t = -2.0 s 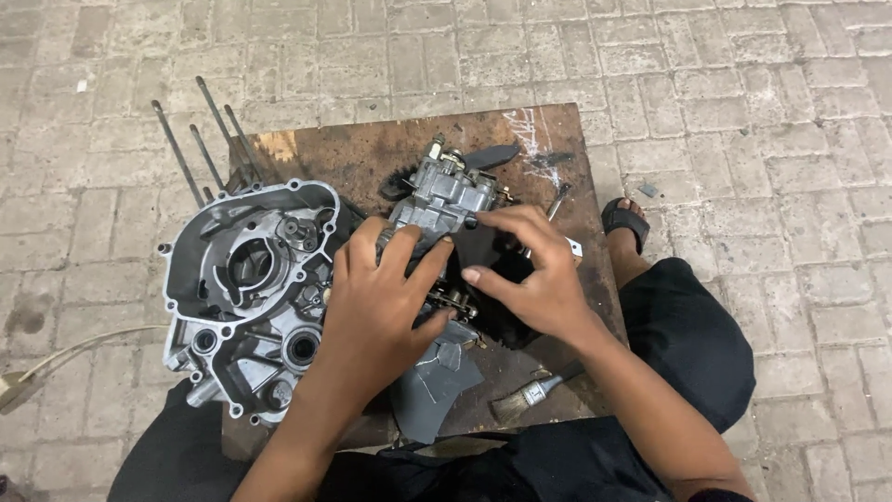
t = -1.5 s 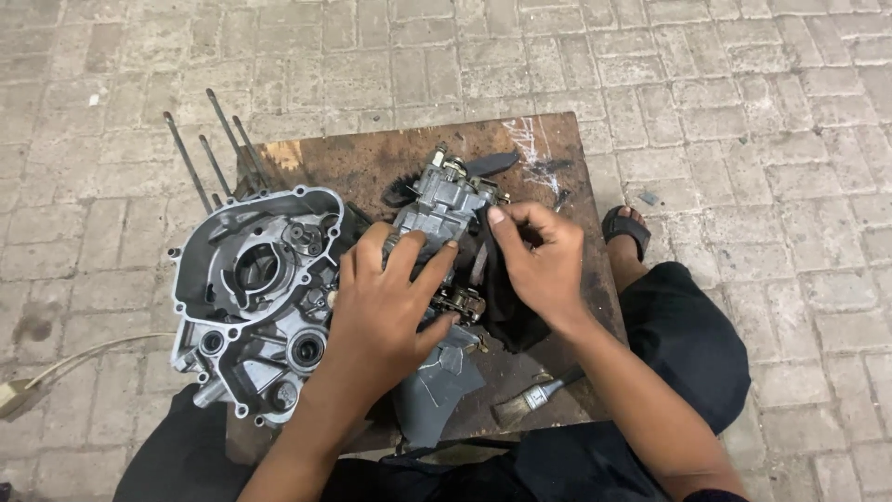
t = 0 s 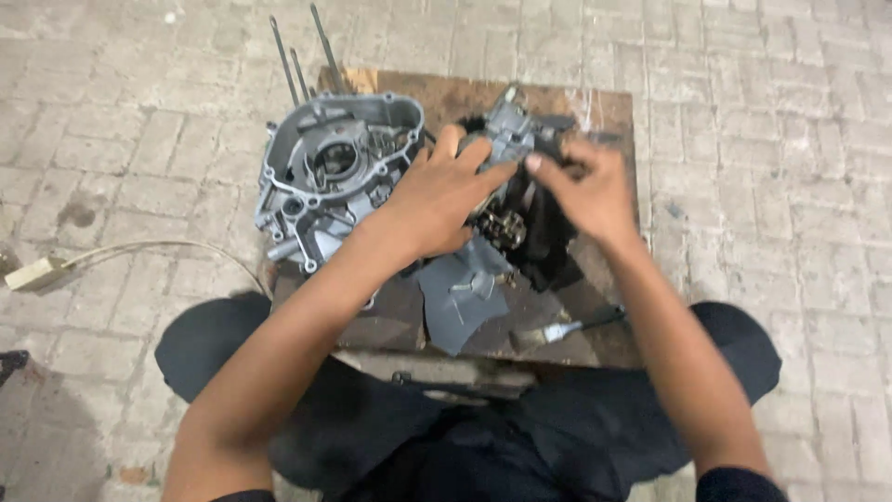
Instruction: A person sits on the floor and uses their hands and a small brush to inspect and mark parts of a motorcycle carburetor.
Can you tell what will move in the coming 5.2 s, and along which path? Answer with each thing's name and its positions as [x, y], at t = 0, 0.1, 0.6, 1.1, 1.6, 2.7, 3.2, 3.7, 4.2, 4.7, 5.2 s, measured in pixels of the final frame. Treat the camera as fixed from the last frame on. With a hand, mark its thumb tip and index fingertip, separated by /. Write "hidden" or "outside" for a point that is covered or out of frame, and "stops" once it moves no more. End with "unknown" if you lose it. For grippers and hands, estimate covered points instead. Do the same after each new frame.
black cloth rag: [549, 226] [551, 231] [567, 221] [547, 233] stops
small sandpaper piece: hidden hidden hidden hidden [509, 254] [578, 197] [523, 205] [518, 214] [521, 208] [559, 183] [527, 200]
left hand: [467, 229]/[509, 169] [462, 226]/[501, 177] [474, 224]/[498, 182] [476, 224]/[495, 185] [502, 261]/[519, 214] [520, 217]/[522, 203] [514, 210]/[520, 200] [509, 210]/[513, 207] [510, 207]/[516, 203] [491, 208]/[498, 168] [480, 218]/[497, 182]
right hand: [530, 165]/[552, 185] [531, 179]/[547, 185] [594, 161]/[620, 138] [493, 308]/[512, 300] [519, 269]/[506, 262] [572, 203]/[585, 201] [525, 222]/[523, 210] [519, 227]/[518, 218] [526, 222]/[524, 216] [563, 182]/[561, 178] [534, 201]/[534, 192]

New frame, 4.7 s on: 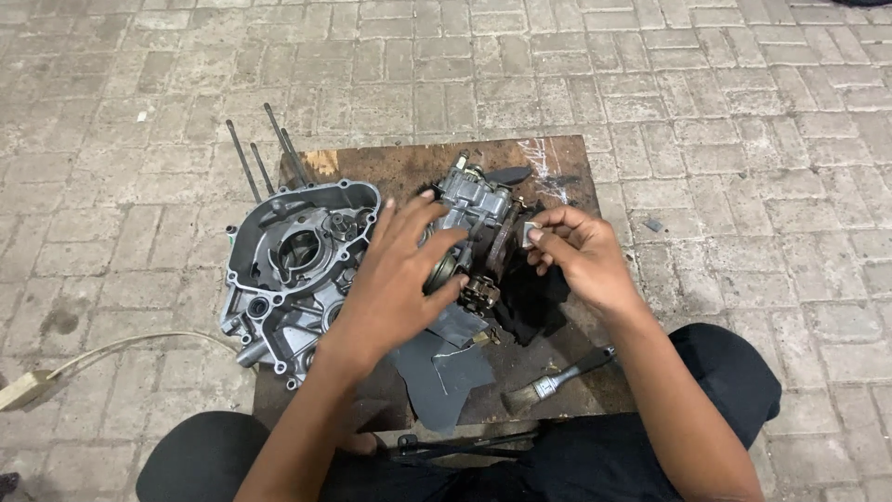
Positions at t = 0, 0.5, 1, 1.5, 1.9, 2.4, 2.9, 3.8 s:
small sandpaper piece: [531, 234] [501, 257] [501, 251] [496, 258] [509, 234] [493, 264] [506, 235] [509, 235]
left hand: [464, 278]/[465, 236] [456, 285]/[467, 247] [454, 282]/[467, 250] [456, 285]/[469, 251] [457, 283]/[467, 258] [456, 285]/[464, 263] stops
right hand: [535, 233]/[532, 229] [509, 257]/[507, 248] [509, 246]/[510, 242] [506, 262]/[505, 254] [516, 231]/[519, 231] [500, 268]/[501, 262] [511, 235]/[517, 237] [516, 234]/[520, 234]

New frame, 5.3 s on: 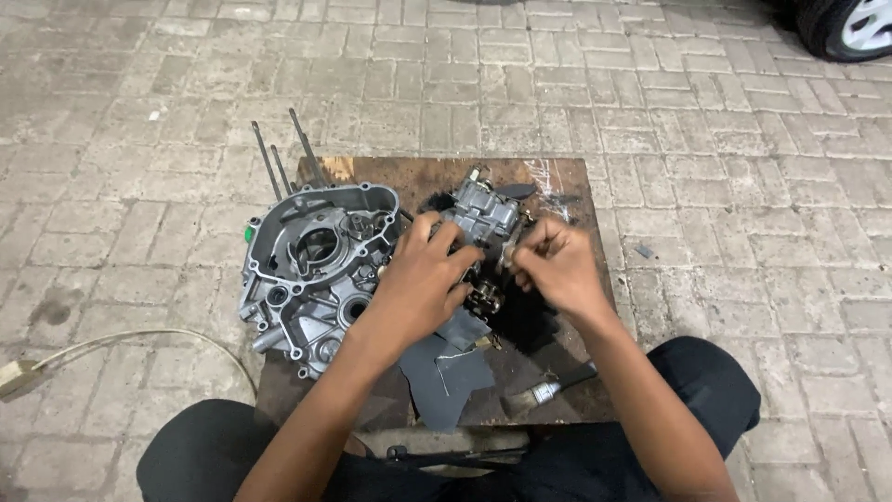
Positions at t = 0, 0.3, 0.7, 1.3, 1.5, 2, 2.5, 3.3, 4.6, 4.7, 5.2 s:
small sandpaper piece: [509, 257] [510, 249] [507, 249] [513, 251] [510, 250] [504, 260] [502, 261] [503, 262] [516, 235] stops
left hand: [465, 287]/[474, 262] [463, 289]/[471, 264] [459, 287]/[470, 263] [469, 288]/[476, 267] [465, 289]/[472, 267] [458, 301]/[470, 271] [456, 305]/[467, 275] [457, 305]/[467, 275] [476, 278]/[485, 254] stops
right hand: [516, 255]/[520, 255] [514, 249]/[524, 253] [513, 248]/[520, 250] [516, 250]/[525, 253] [514, 249]/[523, 252] [509, 259]/[521, 263] [506, 262]/[519, 265] [504, 260]/[517, 263] [520, 236]/[526, 235] stops

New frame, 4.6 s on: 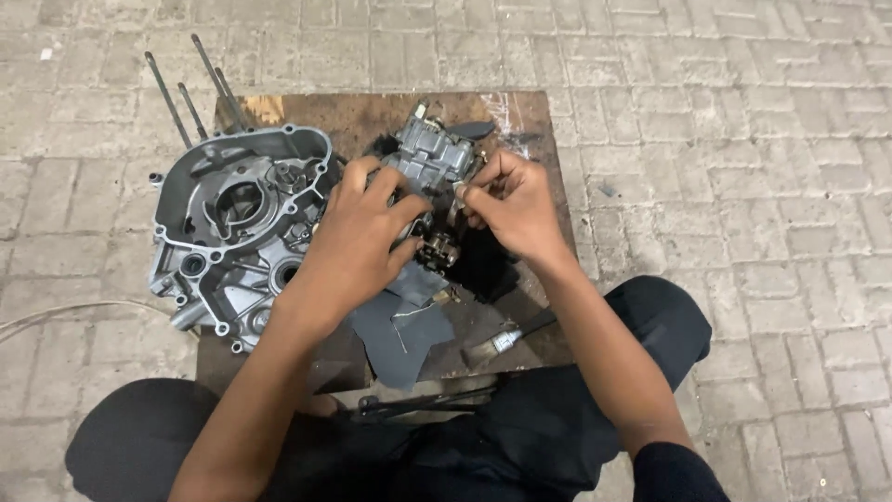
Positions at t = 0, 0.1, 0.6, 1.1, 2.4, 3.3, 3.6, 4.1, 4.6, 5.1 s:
small sandpaper piece: [460, 191] [459, 192] [459, 191] [460, 195] [457, 207] [454, 210] [455, 214] [468, 193] [454, 220] [455, 214]
right hand: [464, 191]/[471, 190] [464, 191]/[471, 190] [465, 193]/[472, 190] [466, 196]/[472, 195] [464, 209]/[470, 207] [462, 211]/[468, 211] [462, 215]/[469, 214] [475, 191]/[480, 194] [463, 219]/[470, 220] [462, 213]/[468, 214]

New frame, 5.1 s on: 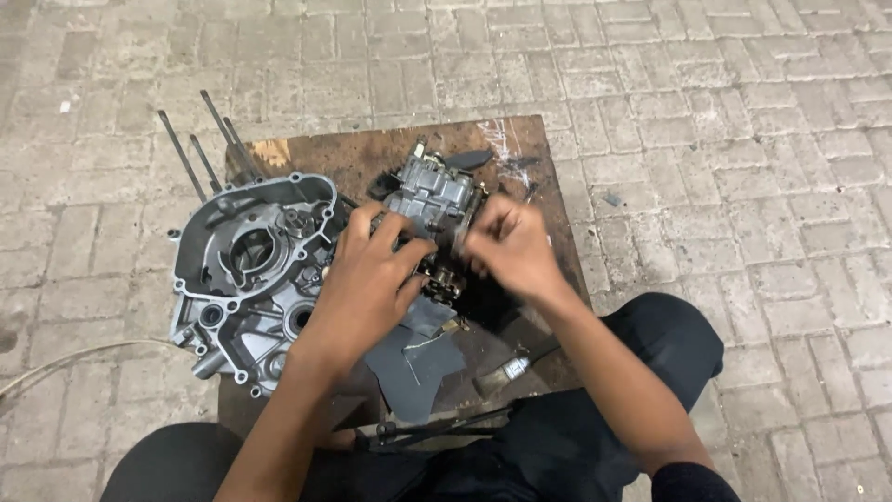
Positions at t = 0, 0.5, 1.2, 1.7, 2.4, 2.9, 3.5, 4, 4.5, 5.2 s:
small sandpaper piece: [461, 241] [467, 221] [487, 211] [484, 226] [479, 226] [511, 208] [465, 254] [466, 254] [467, 264] [471, 246]
right hand: [468, 240]/[474, 241] [476, 223]/[482, 224] [493, 218]/[496, 216] [489, 236]/[483, 214] [480, 227]/[481, 215] [510, 211]/[516, 194] [471, 254]/[470, 243] [475, 255]/[474, 247] [472, 266]/[474, 257] [472, 245]/[473, 239]

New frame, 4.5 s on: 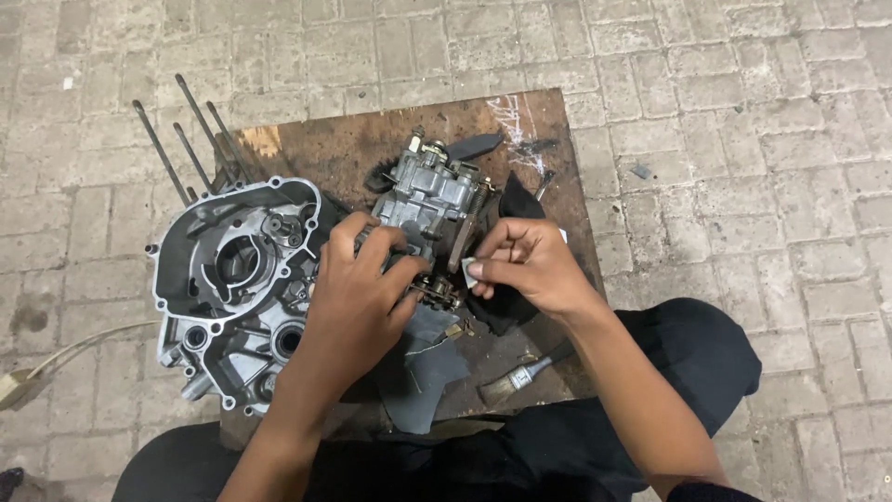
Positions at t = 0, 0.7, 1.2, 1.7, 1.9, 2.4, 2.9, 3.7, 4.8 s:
small sandpaper piece: [470, 271] [475, 250] [473, 249] [466, 260] [475, 244] [487, 226] [476, 248] [478, 255] [454, 295]
left hand: [413, 291]/[422, 270] [413, 292]/[426, 270] [412, 294]/[427, 272] [414, 296]/[429, 274] [415, 291]/[428, 274] [414, 293]/[428, 272] [413, 292]/[426, 270] [416, 293]/[428, 271] [448, 314]/[450, 312]
right hand: [476, 273]/[478, 262] [475, 249]/[478, 242] [473, 245]/[474, 244] [458, 262]/[467, 259] [475, 244]/[479, 242] [495, 226]/[498, 213] [479, 254]/[483, 258] [482, 257]/[494, 262] [463, 318]/[460, 292]

